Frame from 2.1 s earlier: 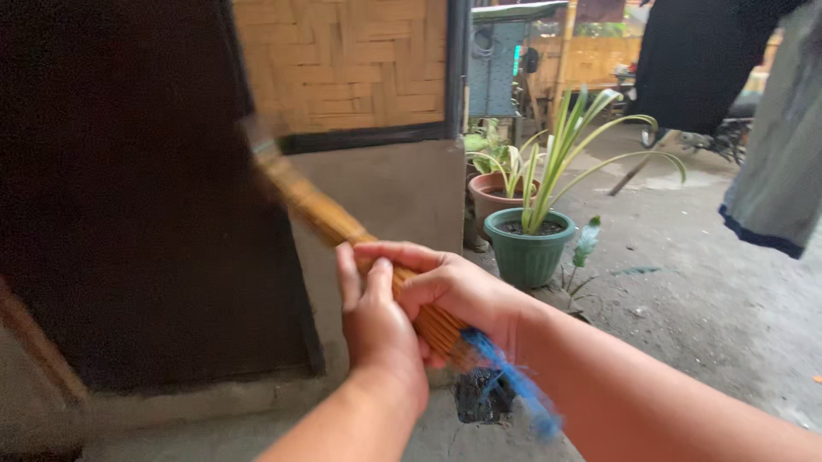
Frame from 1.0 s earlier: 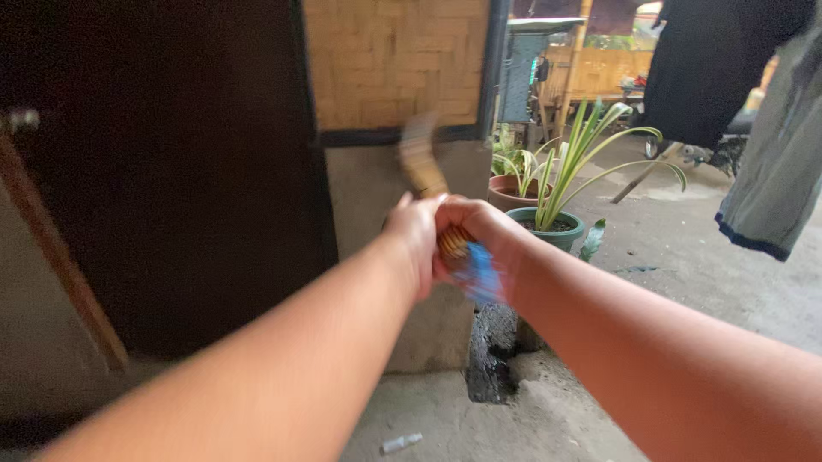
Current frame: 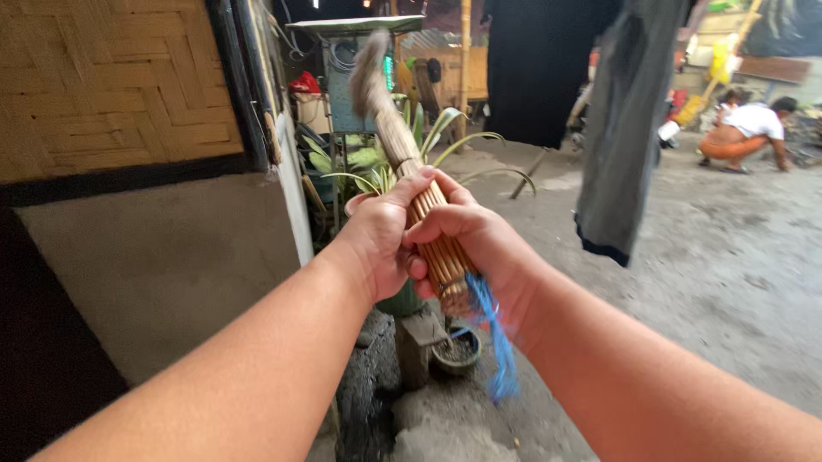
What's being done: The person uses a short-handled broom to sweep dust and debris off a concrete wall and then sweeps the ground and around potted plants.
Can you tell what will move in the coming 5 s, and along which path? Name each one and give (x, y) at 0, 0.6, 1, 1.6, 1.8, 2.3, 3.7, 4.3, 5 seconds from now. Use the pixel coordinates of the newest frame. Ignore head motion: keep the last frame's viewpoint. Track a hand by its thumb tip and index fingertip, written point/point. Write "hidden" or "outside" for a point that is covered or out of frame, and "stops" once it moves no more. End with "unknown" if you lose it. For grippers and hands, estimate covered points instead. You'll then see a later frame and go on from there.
short-handled broom with blue string: (403, 154) (359, 107) (385, 33) (313, 28) (340, 130) (339, 146) (349, 77) (341, 79) (332, 64)
left hand: (417, 174)/(398, 196) (380, 122)/(379, 138) (305, 141)/(303, 131) (302, 151)/(290, 142) (293, 157)/(284, 148) (313, 159)/(309, 151) (320, 135)/(309, 126) (311, 122)/(302, 116) (319, 114)/(306, 106)
right hand: (417, 235)/(412, 170) (375, 171)/(374, 124) (377, 69)/(398, 12) (339, 103)/(314, 56) (361, 153)/(332, 133) (373, 166)/(338, 144) (354, 89)/(339, 72) (361, 119)/(340, 96) (353, 109)/(329, 83)

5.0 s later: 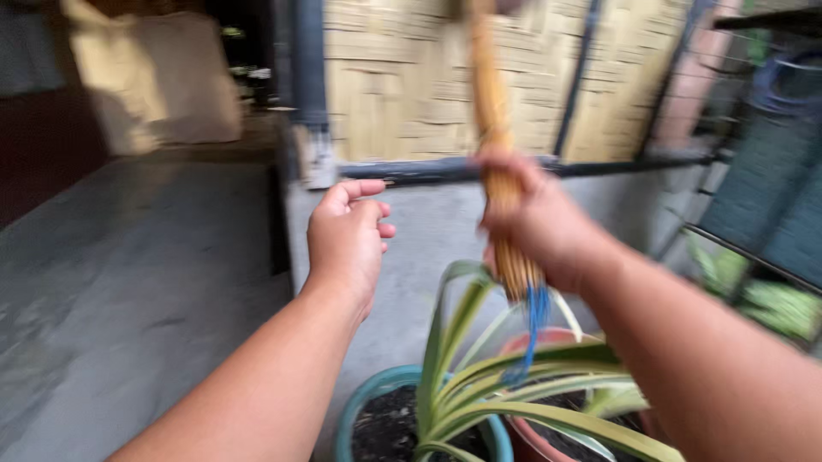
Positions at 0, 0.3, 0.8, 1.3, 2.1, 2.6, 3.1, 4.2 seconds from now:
short-handled broom with blue string: (495, 135) (524, 201) (578, 106) (592, 109) (505, 186) (486, 220) (505, 229) (518, 219)
left hand: (377, 210)/(383, 191) (394, 214)/(402, 190) (411, 225)/(421, 207) (414, 229)/(420, 212) (448, 228)/(454, 216) (491, 223)/(512, 244) (572, 224)/(569, 242) (593, 225)/(575, 229)
right hand: (483, 226)/(479, 164) (532, 269)/(520, 232) (572, 180)/(569, 139) (562, 183)/(562, 142) (513, 228)/(496, 187) (508, 283)/(486, 234) (542, 277)/(523, 227) (571, 298)/(538, 225)

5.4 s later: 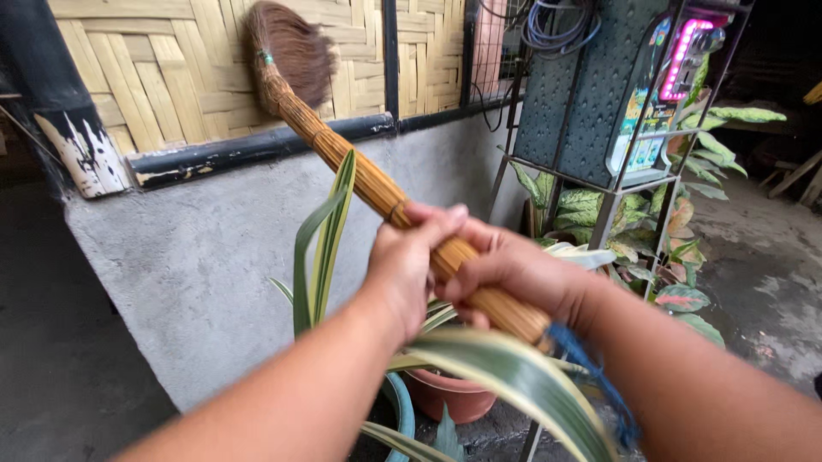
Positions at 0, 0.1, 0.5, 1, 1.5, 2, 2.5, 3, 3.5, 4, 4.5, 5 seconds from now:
short-handled broom with blue string: (385, 195) (388, 177) (442, 135) (286, 189) (435, 180) (405, 103) (459, 30) outside (24, 448) outside hidden hidden
left hand: (450, 206)/(429, 203) (443, 184)/(438, 192) (447, 140)/(459, 172) (317, 159)/(323, 179) (456, 200)/(447, 209) (249, 165)/(245, 137) outside outside (105, 432)/(165, 439) outside outside outside
right hand: (448, 292)/(400, 210) (456, 260)/(422, 176) (460, 239)/(446, 144) (464, 318)/(374, 200) (508, 294)/(467, 222) (436, 141)/(420, 111) (419, 61)/(423, 64) outside/(67, 279) outside/(93, 459) outside outside unknown

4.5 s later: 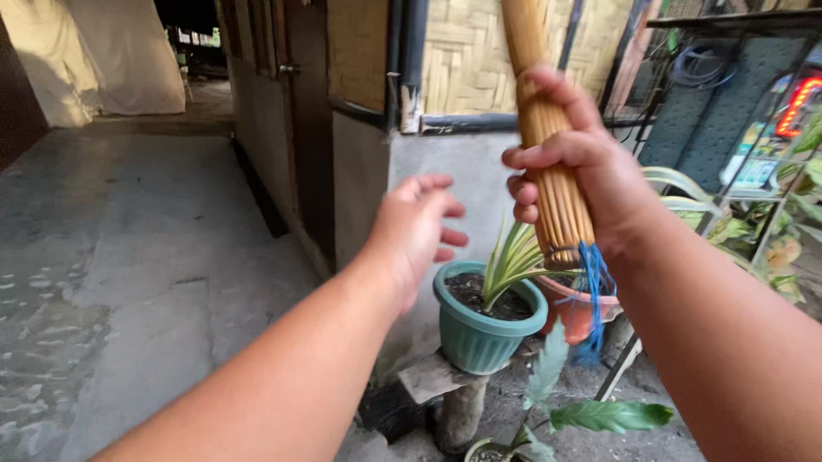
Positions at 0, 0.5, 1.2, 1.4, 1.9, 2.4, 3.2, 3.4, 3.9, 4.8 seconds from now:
short-handled broom with blue string: (536, 83) (449, 97) (454, 68) (446, 119) (465, 62) (431, 127) (453, 123) (450, 308) (408, 250) (466, 71)
left hand: (448, 210)/(451, 189) (402, 194)/(410, 178) (393, 196)/(407, 181) (393, 198)/(406, 183) (402, 201)/(415, 187) (401, 203)/(412, 186) (408, 217)/(418, 201) (409, 222)/(420, 206) (431, 247)/(453, 260) (385, 192)/(405, 198)
right hand: (530, 161)/(531, 75) (474, 171)/(466, 124) (458, 149)/(452, 101) (463, 178)/(457, 137) (477, 143)/(469, 92) (454, 174)/(445, 147) (462, 188)/(457, 151) (457, 290)/(451, 287) (425, 337)/(407, 286) (460, 159)/(470, 105)

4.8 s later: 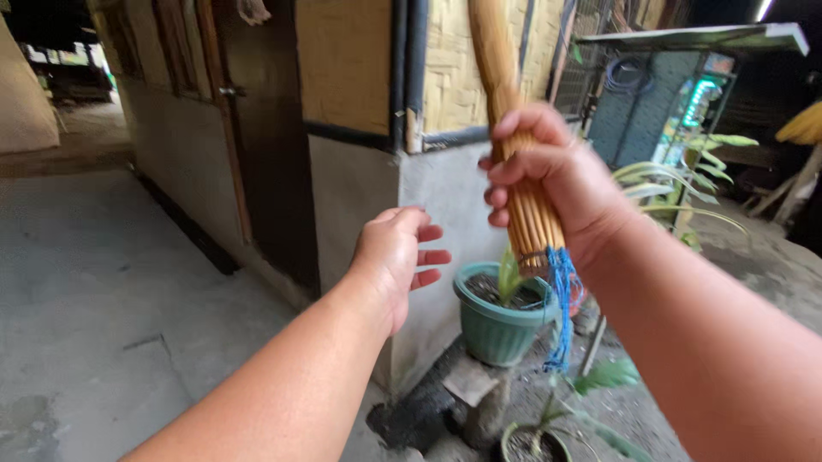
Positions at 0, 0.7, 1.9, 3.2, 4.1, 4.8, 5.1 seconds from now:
short-handled broom with blue string: (506, 96) (414, 145) (379, 188) (344, 134) (334, 120) (355, 109) (374, 194)
left hand: (418, 210)/(429, 213) (376, 210)/(391, 209) (341, 192)/(347, 198) (351, 157)/(365, 159) (362, 128)/(390, 142) (378, 113)/(399, 124) (408, 203)/(436, 210)
right hand: (502, 175)/(509, 126) (416, 202)/(421, 175) (397, 223)/(386, 204) (357, 197)/(355, 171) (355, 182)/(349, 158) (368, 181)/(365, 150) (394, 230)/(389, 213)

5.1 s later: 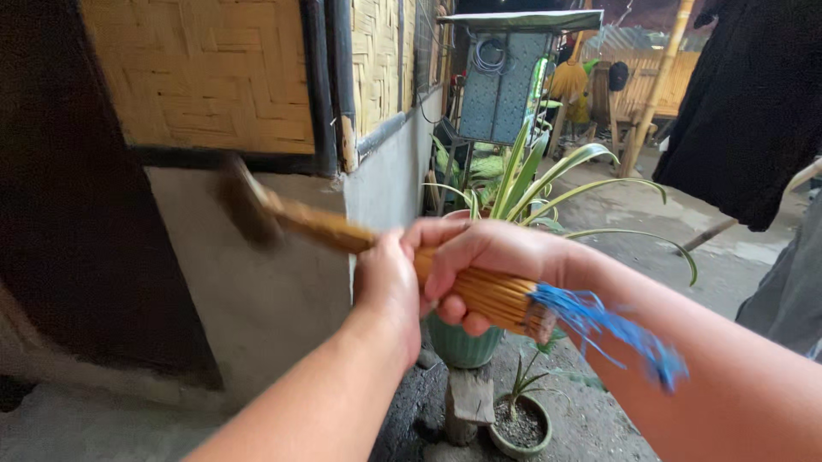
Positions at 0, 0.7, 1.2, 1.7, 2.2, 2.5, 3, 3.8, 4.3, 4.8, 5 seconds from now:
short-handled broom with blue string: (366, 241) (352, 260) (254, 324) (228, 162) (187, 190) (5, 196) (115, 196) (215, 210) (146, 222) (365, 228) (384, 105)
left hand: (403, 239)/(444, 240) (389, 251)/(442, 255) (294, 317)/(339, 305) (148, 206)/(178, 213) (114, 256)/(131, 262) (16, 282)/(64, 281) (39, 294)/(82, 290) (180, 250)/(212, 225) (146, 220)/(171, 208) (205, 236)/(226, 207) (232, 228)/(250, 199)
right hand: (435, 287)/(408, 264) (418, 317)/(393, 293) (300, 386)/(280, 349) (246, 266)/(237, 229) (144, 216)/(148, 211) (4, 276)/(6, 234) (148, 223)/(141, 182) (264, 259)/(254, 226) (232, 300)/(216, 266) (384, 220)/(385, 210) (408, 147)/(411, 118)

